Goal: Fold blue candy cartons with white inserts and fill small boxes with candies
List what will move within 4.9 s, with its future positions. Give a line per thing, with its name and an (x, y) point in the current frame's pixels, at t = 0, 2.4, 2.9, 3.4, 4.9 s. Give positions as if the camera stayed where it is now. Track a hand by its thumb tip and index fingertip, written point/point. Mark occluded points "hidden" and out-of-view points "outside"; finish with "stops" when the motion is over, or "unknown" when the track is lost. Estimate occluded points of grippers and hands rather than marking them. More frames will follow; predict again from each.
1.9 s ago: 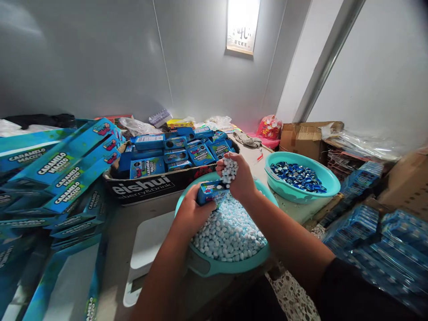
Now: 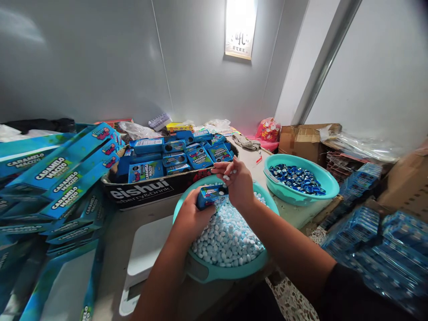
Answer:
small blue candy box: (212, 195) hidden (200, 190) (203, 189) (205, 190)
right hand: (233, 155)/(227, 173) (196, 243)/(206, 199) (214, 226)/(218, 203) (216, 245)/(212, 205) (222, 190)/(224, 185)

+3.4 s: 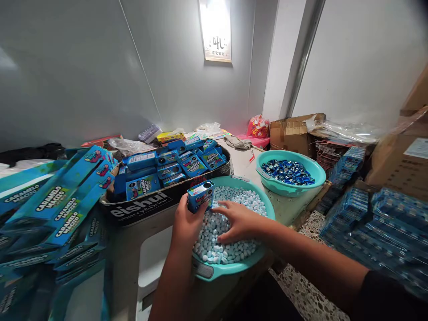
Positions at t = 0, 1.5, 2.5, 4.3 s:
small blue candy box: (200, 196) (203, 196) (208, 199) (208, 198)
handful of pale blue candies: hidden (225, 188) (217, 170) (220, 181)
left hand: (208, 200)/(199, 193) (208, 201)/(199, 195) (216, 207)/(205, 196) (213, 205)/(206, 196)
right hand: (218, 246)/(211, 210) (218, 194)/(219, 189) (208, 165)/(214, 163) (214, 164)/(217, 178)

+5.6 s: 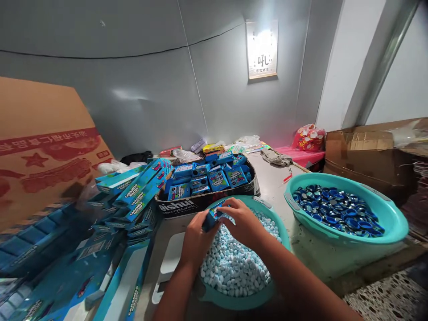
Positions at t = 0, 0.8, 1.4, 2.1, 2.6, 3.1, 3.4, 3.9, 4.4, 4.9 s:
small blue candy box: (214, 217) (160, 232) (179, 239) (179, 237) (179, 237) (179, 237) (184, 240) (185, 245) (181, 245) (179, 247)
left hand: (218, 221)/(216, 212) (163, 234)/(157, 226) (182, 246)/(177, 232) outside (195, 265)/(194, 265) (171, 242)/(154, 232) (173, 248)/(171, 228) (177, 260)/(174, 239) (173, 259)/(168, 238) (147, 252)/(146, 240)
right hand: (221, 219)/(215, 212) (229, 224)/(227, 231) (229, 221)/(230, 225) (232, 224)/(232, 225) (232, 237)/(231, 228) (234, 234)/(237, 236) (232, 221)/(233, 222) (202, 236)/(201, 235) (180, 234)/(177, 234) (178, 228)/(168, 232)

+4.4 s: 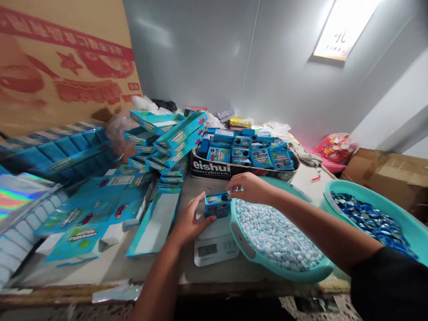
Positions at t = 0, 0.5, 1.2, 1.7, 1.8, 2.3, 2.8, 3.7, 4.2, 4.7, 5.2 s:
small blue candy box: (218, 204) (218, 205) (218, 205) (218, 205) (218, 205) (218, 205) (218, 205) (222, 202) (163, 184) (166, 188) (175, 181)
left hand: (213, 214)/(205, 194) (192, 200)/(187, 189) (183, 196)/(179, 190) (184, 197)/(181, 192) (184, 196)/(181, 192) (187, 198)/(186, 194) (187, 197)/(186, 195) (238, 205)/(229, 194) (178, 181)/(174, 174) (178, 185)/(177, 179) (187, 177)/(187, 168)
right hand: (229, 195)/(225, 193) (229, 189)/(218, 189) (286, 227)/(282, 227) (283, 221)/(279, 223) (278, 216)/(275, 218) (228, 195)/(224, 196) (259, 200)/(254, 200) (263, 216)/(255, 211) (263, 217)/(254, 211) (260, 215)/(256, 210) (258, 213)/(253, 202)

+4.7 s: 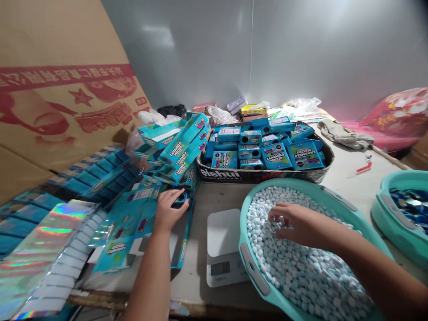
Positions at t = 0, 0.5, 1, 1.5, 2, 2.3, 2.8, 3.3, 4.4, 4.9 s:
small blue candy box: (224, 160) (224, 160) (226, 159) (243, 185) (267, 203) (277, 231) (265, 189) (261, 187) (277, 193) (279, 196)
left hand: (186, 198)/(186, 190) (191, 191)/(189, 182) (228, 164)/(221, 151) (241, 187)/(227, 172) (266, 208)/(246, 193) (280, 234)/(273, 199) (275, 198)/(263, 181) (272, 196)/(263, 186) (274, 208)/(272, 186) (275, 207)/(275, 188)
right hand: (278, 233)/(272, 225) (274, 232)/(268, 217) (270, 256)/(254, 238) (281, 248)/(272, 209) (284, 233)/(271, 204) (287, 232)/(272, 207) (283, 248)/(272, 216) (281, 224)/(274, 198) (282, 199)/(273, 209) (282, 198)/(271, 208)

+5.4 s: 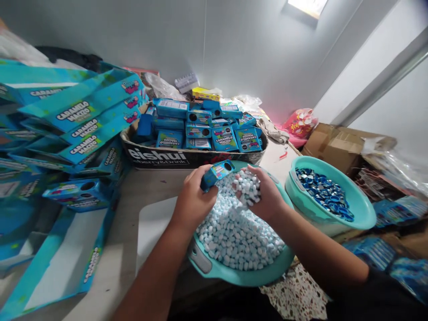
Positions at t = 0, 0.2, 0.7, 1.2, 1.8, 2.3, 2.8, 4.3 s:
small blue candy box: (217, 175) (223, 183) (229, 186) (229, 187) (229, 187) (229, 186) (229, 184) (227, 183)
handful of pale blue candies: (247, 187) (253, 182) (254, 167) (253, 171) (251, 171) (246, 171) (246, 166) hidden
left hand: (213, 187)/(217, 169) (214, 195)/(223, 176) (218, 198)/(230, 180) (220, 197)/(229, 179) (221, 197)/(229, 183) (221, 196)/(228, 180) (220, 195)/(229, 179) (221, 194)/(225, 183)
right hand: (247, 167)/(244, 170) (256, 163)/(255, 166) (262, 149)/(259, 152) (265, 153)/(259, 160) (265, 153)/(264, 169) (248, 159)/(254, 172) (250, 163)/(256, 166) (258, 165)/(236, 148)

